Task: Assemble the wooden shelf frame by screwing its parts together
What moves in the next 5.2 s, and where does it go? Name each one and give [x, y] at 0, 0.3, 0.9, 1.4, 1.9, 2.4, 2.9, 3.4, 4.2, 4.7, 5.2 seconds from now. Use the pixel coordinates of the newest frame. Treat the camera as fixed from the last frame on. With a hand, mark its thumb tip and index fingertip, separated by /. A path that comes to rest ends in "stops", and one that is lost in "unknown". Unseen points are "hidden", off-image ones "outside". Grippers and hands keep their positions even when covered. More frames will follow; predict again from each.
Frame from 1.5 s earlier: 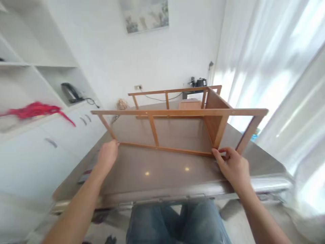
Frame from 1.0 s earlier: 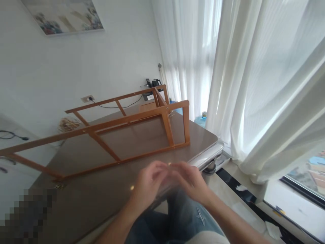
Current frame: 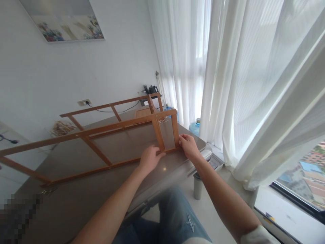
wooden shelf frame: [112, 137] [111, 138] [110, 139] [106, 135] [104, 125] [102, 119] [103, 116] [111, 117] stops
small metal screw: hidden hidden hidden hidden hidden hidden [199, 132] [183, 135] [177, 130] [177, 132] [178, 132]
thin metal hex key: hidden hidden hidden hidden hidden [205, 121] [231, 151] [205, 151] hidden hidden [200, 153]
left hand: [165, 153]/[162, 155] [165, 153]/[162, 154] [170, 154]/[165, 149] [168, 152]/[164, 147] [162, 131]/[160, 138] [167, 123]/[158, 127] [175, 119]/[168, 126] [180, 123]/[172, 128] stops
right hand: [177, 133]/[176, 134] [173, 132]/[171, 132] [166, 132]/[163, 133] [165, 133]/[169, 136] [169, 121]/[174, 126] [186, 115]/[188, 120] [206, 126]/[208, 143] [186, 137]/[189, 137] [186, 135]/[178, 137] [179, 135]/[175, 137] [184, 135]/[178, 135]

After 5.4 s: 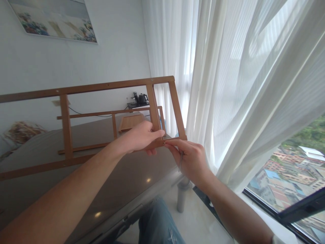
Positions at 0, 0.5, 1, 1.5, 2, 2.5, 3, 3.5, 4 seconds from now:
thin metal hex key: [181, 161] hidden hidden hidden hidden hidden hidden [180, 189] [180, 227]
right hand: [169, 145]/[163, 145] [168, 145]/[161, 147] [167, 145]/[163, 147] [165, 146]/[164, 148] [167, 147]/[163, 147] [166, 148]/[164, 147] [166, 149]/[165, 145] [177, 186]/[174, 183] [179, 215]/[182, 222]

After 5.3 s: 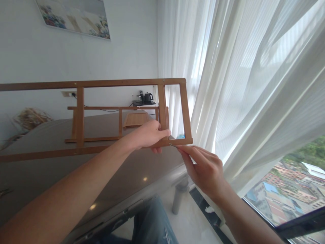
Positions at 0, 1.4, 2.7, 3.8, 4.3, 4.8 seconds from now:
left hand: [172, 133]/[164, 139] [173, 133]/[164, 142] [178, 134]/[170, 134] unknown
right hand: [184, 152]/[178, 151] [174, 152]/[175, 156] [175, 151]/[173, 148] [173, 156]/[175, 150] [169, 157]/[173, 156] [171, 151]/[175, 153]

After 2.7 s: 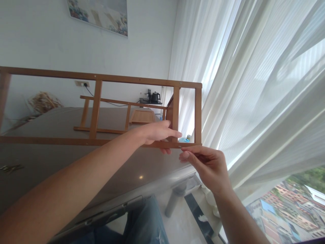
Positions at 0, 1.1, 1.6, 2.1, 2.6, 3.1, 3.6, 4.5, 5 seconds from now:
right hand: [184, 154]/[182, 151] [181, 158]/[183, 153] [177, 159]/[181, 158] [179, 154]/[183, 156] [185, 146]/[183, 145] [183, 159]/[182, 151] [185, 156]/[185, 161] [183, 166]/[178, 156] [180, 157]/[177, 156]

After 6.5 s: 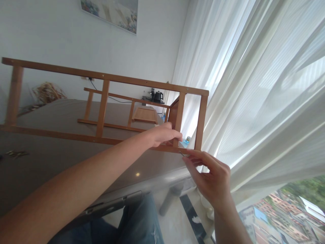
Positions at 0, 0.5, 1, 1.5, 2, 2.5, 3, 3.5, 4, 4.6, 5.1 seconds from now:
wooden shelf frame: [122, 113] [122, 112] [122, 112] [127, 123] [131, 131] [140, 133] [139, 133] [138, 132] [139, 130] [141, 133] [150, 132]
thin metal hex key: [183, 155] [184, 155] [181, 156] [180, 164] [182, 173] [180, 175] [178, 175] stops
right hand: [188, 160]/[185, 153] [189, 160]/[187, 160] [184, 164]/[181, 161] [185, 179]/[179, 169] [186, 186]/[182, 177] [181, 186]/[178, 178] [178, 186]/[177, 179] [179, 181]/[173, 181] [179, 180]/[177, 179] [176, 181]/[177, 180] [180, 183]/[178, 180]

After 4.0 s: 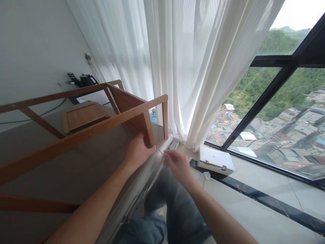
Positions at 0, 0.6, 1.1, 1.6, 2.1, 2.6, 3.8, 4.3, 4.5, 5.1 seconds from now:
wooden shelf frame: [81, 142] [87, 144] [100, 135] [103, 132] [104, 132] [104, 132] [100, 136] [104, 134] [103, 134] [101, 135]
left hand: [154, 145]/[150, 139] [155, 145]/[152, 135] [154, 145]/[151, 138] [155, 145]/[151, 139] [154, 146]/[151, 139] [154, 145]/[151, 138] [155, 145]/[152, 139] [155, 145]/[151, 139] [156, 145]/[152, 139] [154, 149]/[152, 147]
right hand: [165, 154]/[163, 155] [163, 157]/[163, 155] [167, 155]/[164, 154] [165, 156]/[163, 154] [163, 157]/[163, 154] [163, 161]/[162, 155] [165, 154]/[163, 155] stops

